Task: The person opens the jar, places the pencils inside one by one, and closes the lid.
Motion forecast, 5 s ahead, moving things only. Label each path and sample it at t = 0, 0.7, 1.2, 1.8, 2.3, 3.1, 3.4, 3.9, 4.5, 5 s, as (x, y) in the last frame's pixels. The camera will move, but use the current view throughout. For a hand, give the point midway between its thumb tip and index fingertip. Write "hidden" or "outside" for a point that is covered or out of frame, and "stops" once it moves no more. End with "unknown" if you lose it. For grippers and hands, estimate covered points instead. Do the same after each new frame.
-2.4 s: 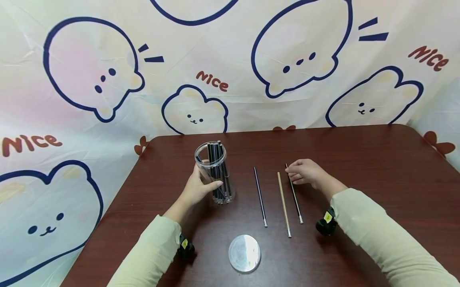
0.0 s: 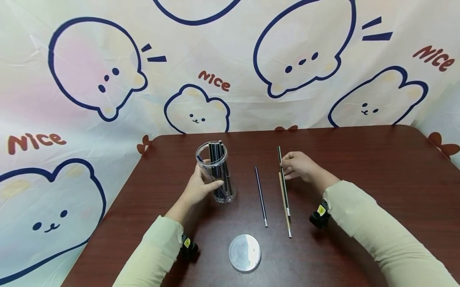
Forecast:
dark green pencil: (284, 181) (270, 167) (261, 153) (252, 122) (243, 111) (221, 112) (218, 129) (220, 153) (219, 167) (219, 168)
right hand: (277, 163) (267, 143) (261, 123) (261, 95) (251, 83) (217, 84) (212, 101) (218, 128) (222, 145) (235, 147)

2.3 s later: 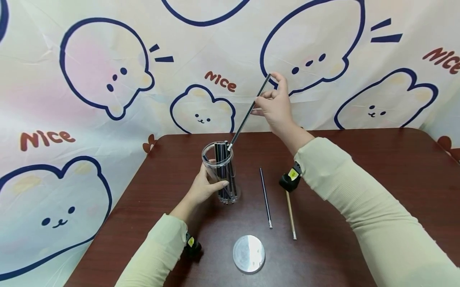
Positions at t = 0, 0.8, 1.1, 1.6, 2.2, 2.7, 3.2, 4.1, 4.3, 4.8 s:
dark green pencil: (249, 112) (228, 112) (225, 129) (226, 153) (224, 167) (224, 168) (224, 168) hidden hidden hidden
right hand: (258, 84) (224, 85) (219, 102) (225, 128) (228, 145) (241, 147) (260, 155) (283, 173) (282, 176) (282, 180)

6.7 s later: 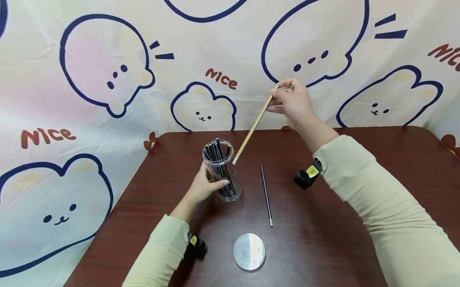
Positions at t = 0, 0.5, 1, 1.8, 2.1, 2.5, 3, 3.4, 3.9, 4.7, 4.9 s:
yellow pencil: (255, 125) (251, 109) (239, 114) (226, 137) (223, 145) (221, 153) (222, 160) (223, 164) stops
right hand: (270, 88) (270, 76) (247, 83) (228, 113) (224, 122) (217, 130) (211, 135) (215, 137) (232, 141) (255, 169) (257, 175)

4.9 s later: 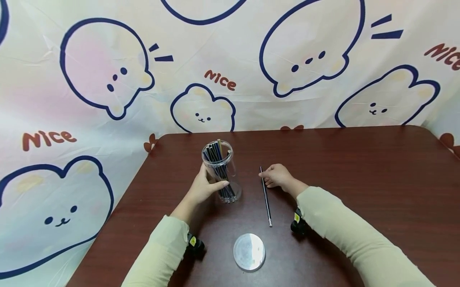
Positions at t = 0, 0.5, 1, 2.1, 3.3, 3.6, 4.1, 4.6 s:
blue pencil: (266, 196) (265, 196) (272, 194) (267, 166) (239, 117) (234, 118) (241, 118) (241, 118)
right hand: (256, 176) (258, 182) (257, 178) (269, 136) (258, 93) (253, 93) (259, 93) (253, 91)

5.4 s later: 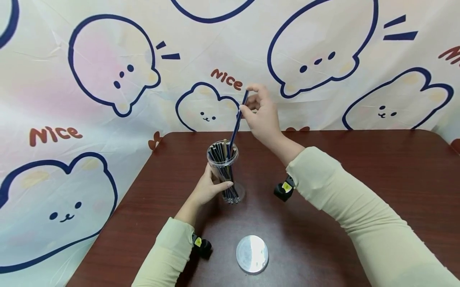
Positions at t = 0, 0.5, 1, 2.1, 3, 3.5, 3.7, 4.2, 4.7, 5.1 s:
blue pencil: (237, 125) (231, 134) (227, 144) (227, 161) (228, 166) hidden hidden hidden hidden hidden
right hand: (238, 98) (229, 109) (227, 122) (222, 133) (235, 142) (245, 164) (247, 178) (252, 221) (249, 246) (248, 255)

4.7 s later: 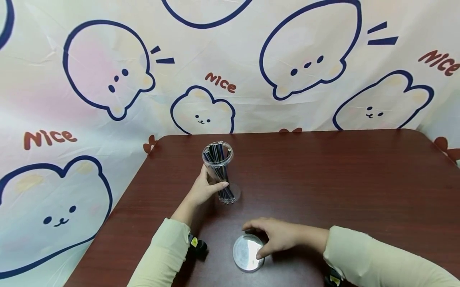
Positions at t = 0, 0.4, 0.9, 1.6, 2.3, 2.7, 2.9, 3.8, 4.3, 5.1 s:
clear round plastic lid: (249, 252) (248, 254) (248, 258) (249, 252) (259, 223) (260, 209) (258, 203) (237, 157) (221, 151) (216, 153)
right hand: (244, 244) (244, 253) (243, 259) (244, 254) (252, 225) (252, 213) (250, 205) (230, 159) (214, 152) (207, 155)

